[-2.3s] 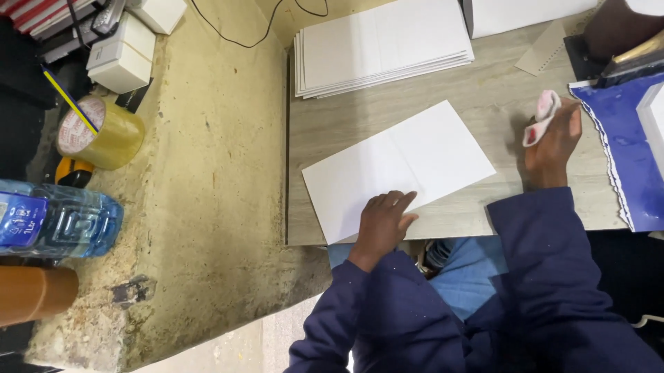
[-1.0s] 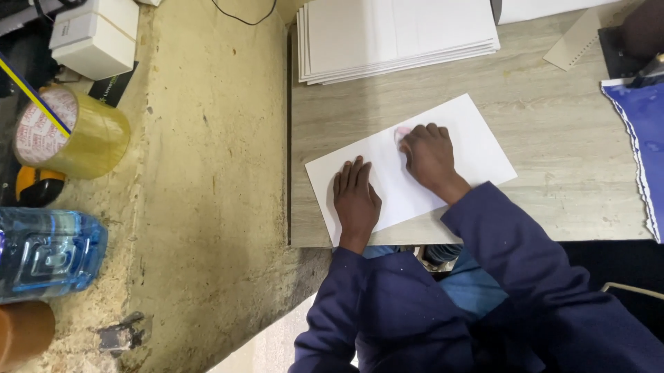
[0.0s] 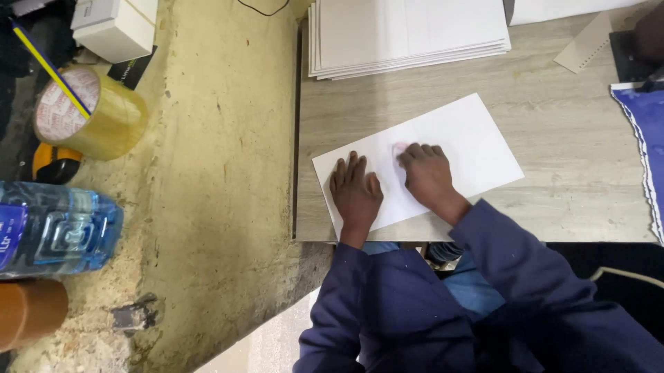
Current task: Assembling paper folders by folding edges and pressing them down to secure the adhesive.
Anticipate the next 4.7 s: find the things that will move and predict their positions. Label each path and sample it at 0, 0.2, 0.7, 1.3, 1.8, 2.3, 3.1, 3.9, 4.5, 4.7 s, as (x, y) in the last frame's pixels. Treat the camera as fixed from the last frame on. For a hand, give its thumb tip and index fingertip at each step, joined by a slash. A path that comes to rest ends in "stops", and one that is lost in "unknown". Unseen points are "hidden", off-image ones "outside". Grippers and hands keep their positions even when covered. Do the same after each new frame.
pink and white cloth: (400, 150) (404, 207) (370, 136) (390, 181) (387, 219) hidden hidden hidden hidden hidden
left hand: (373, 175)/(364, 159) (373, 175)/(365, 160) (365, 176)/(366, 162) (363, 174)/(354, 158) (352, 169)/(347, 153) (352, 171)/(348, 153) (351, 170)/(347, 153) (346, 170)/(348, 154) (346, 169)/(345, 153) (343, 170)/(342, 155)
right hand: (405, 164)/(403, 163) (413, 225)/(406, 222) (377, 141)/(375, 144) (400, 190)/(394, 191) (387, 230)/(390, 229) (344, 226)/(349, 232) (353, 222)/(350, 220) (422, 164)/(420, 157) (455, 126)/(457, 127) (398, 137)/(397, 132)

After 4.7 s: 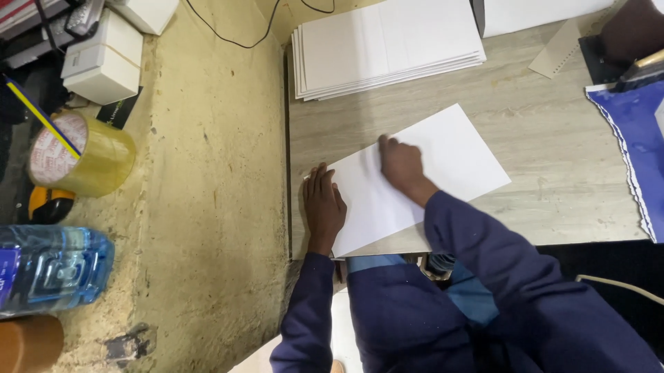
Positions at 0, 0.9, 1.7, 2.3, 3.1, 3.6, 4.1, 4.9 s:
pink and white cloth: hidden (429, 187) hidden hidden (427, 199) (445, 191) (390, 150) hidden
left hand: (334, 186)/(333, 171) (334, 186)/(327, 168) (328, 187)/(328, 168) (316, 184)/(319, 170) (326, 196)/(332, 180) (325, 196)/(331, 182) (412, 232)/(405, 211) (377, 222)/(375, 204)
right hand: (386, 151)/(385, 145) (435, 198)/(433, 200) (386, 161)/(389, 161) (350, 194)/(347, 191) (426, 201)/(432, 207) (449, 193)/(454, 197) (391, 155)/(397, 155) (387, 136)/(395, 136)

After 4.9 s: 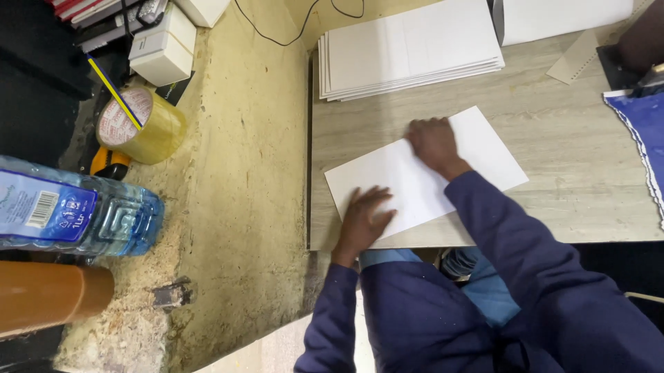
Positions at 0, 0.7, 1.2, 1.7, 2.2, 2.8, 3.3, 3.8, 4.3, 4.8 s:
pink and white cloth: hidden hidden hidden (356, 236) (390, 225) (435, 201) (474, 180) (382, 201) (362, 187) (341, 171)
left hand: (396, 213)/(394, 196) (352, 180)/(343, 166) (350, 179)/(343, 167) (350, 179)/(341, 167) (350, 180)/(342, 168) (350, 181)/(342, 169) (351, 180)/(342, 169) (347, 182)/(343, 169) (357, 186)/(348, 165) (344, 180)/(337, 172)
right hand: (407, 134)/(414, 135) (352, 233)/(356, 238) (453, 168)/(460, 174) (355, 242)/(362, 245) (385, 230)/(392, 225) (340, 242)/(346, 240) (476, 183)/(485, 190) (380, 208)/(381, 206) (386, 158)/(389, 153) (352, 195)/(352, 167)

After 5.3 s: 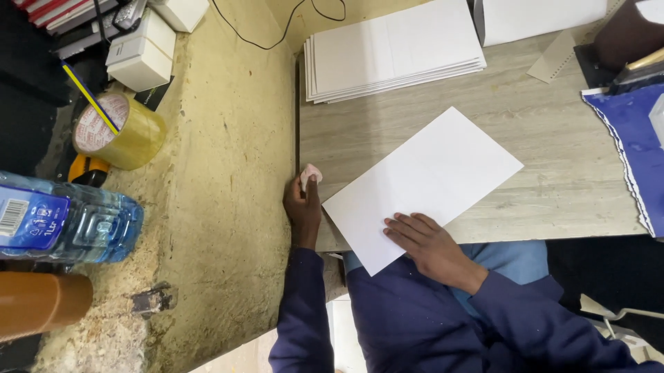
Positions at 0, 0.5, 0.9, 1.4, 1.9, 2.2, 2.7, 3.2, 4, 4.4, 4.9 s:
pink and white cloth: (310, 175) (313, 176) (319, 173) (335, 166) (400, 146) stops
white folder cover with folded edges and cardboard panels: (420, 189) (415, 42) (410, 69) (394, 52) stops
left hand: (314, 179)/(309, 177) (314, 177)/(311, 175) (323, 176)/(317, 172) (341, 174)/(334, 165) (404, 156)/(397, 144) stops
right hand: (402, 246)/(385, 234) (494, 30)/(492, 16) (456, 72)/(450, 80) (399, 116)/(397, 115) (555, 56)/(522, 51) (577, 32)/(536, 43) (574, 26)/(544, 39) (593, 19)/(559, 36) (607, 10)/(569, 28) (559, 18)/(536, 43) (524, 24)/(507, 39)

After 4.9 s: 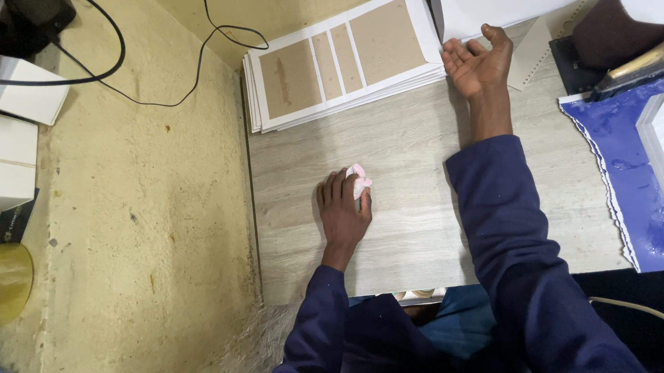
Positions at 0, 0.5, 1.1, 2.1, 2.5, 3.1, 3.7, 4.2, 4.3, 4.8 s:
pink and white cloth: (359, 178) (362, 174) (362, 169) (364, 171) (359, 166) (365, 165) (370, 174) (372, 168) (372, 167) (374, 161)
white folder cover with loose flaps and cardboard backing: (498, 13) (498, 13) (498, 13) (498, 13) outside outside outside (401, 128) (378, 187) (325, 291)
left hand: (365, 188)/(356, 176) (366, 188)/(357, 175) (365, 186)/(356, 174) (366, 187)/(358, 175) (365, 188)/(356, 175) (368, 187)/(360, 175) (370, 189)/(362, 177) (373, 218)/(326, 189) (367, 255)/(334, 219) (307, 350)/(303, 328)
right hand: (484, 29)/(470, 40) (546, 6)/(552, 11) outside (550, 7)/outside outside outside outside (447, 138)/(448, 116) (427, 185)/(426, 160) (420, 228)/(423, 215)

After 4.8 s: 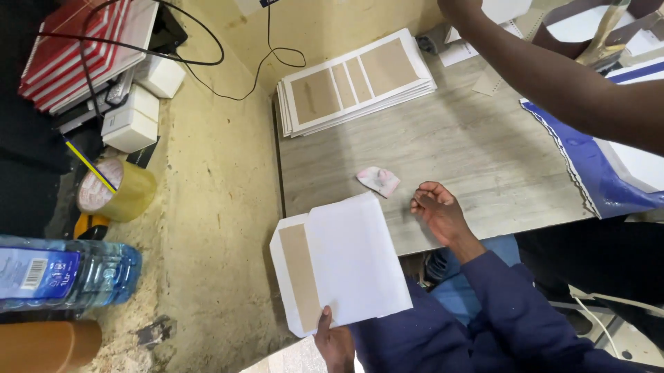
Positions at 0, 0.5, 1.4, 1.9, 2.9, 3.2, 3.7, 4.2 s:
white folder cover with loose flaps and cardboard backing: (340, 264) (339, 268) (328, 261) (353, 236) (363, 235) (362, 232) (358, 240) (362, 239)
left hand: (327, 309)/(321, 298) (324, 314)/(305, 296) (323, 294)/(303, 289) (356, 266)/(349, 266) (354, 269)/(347, 257) (357, 273)/(345, 260) (362, 271)/(343, 263) (372, 273)/(352, 269)
right hand: (418, 197)/(420, 190) (411, 213)/(415, 225) (363, 194)/(357, 181) (393, 267)/(394, 267) (409, 251)/(407, 256) (408, 255)/(406, 257) (396, 286)/(391, 263) (406, 282)/(396, 264)

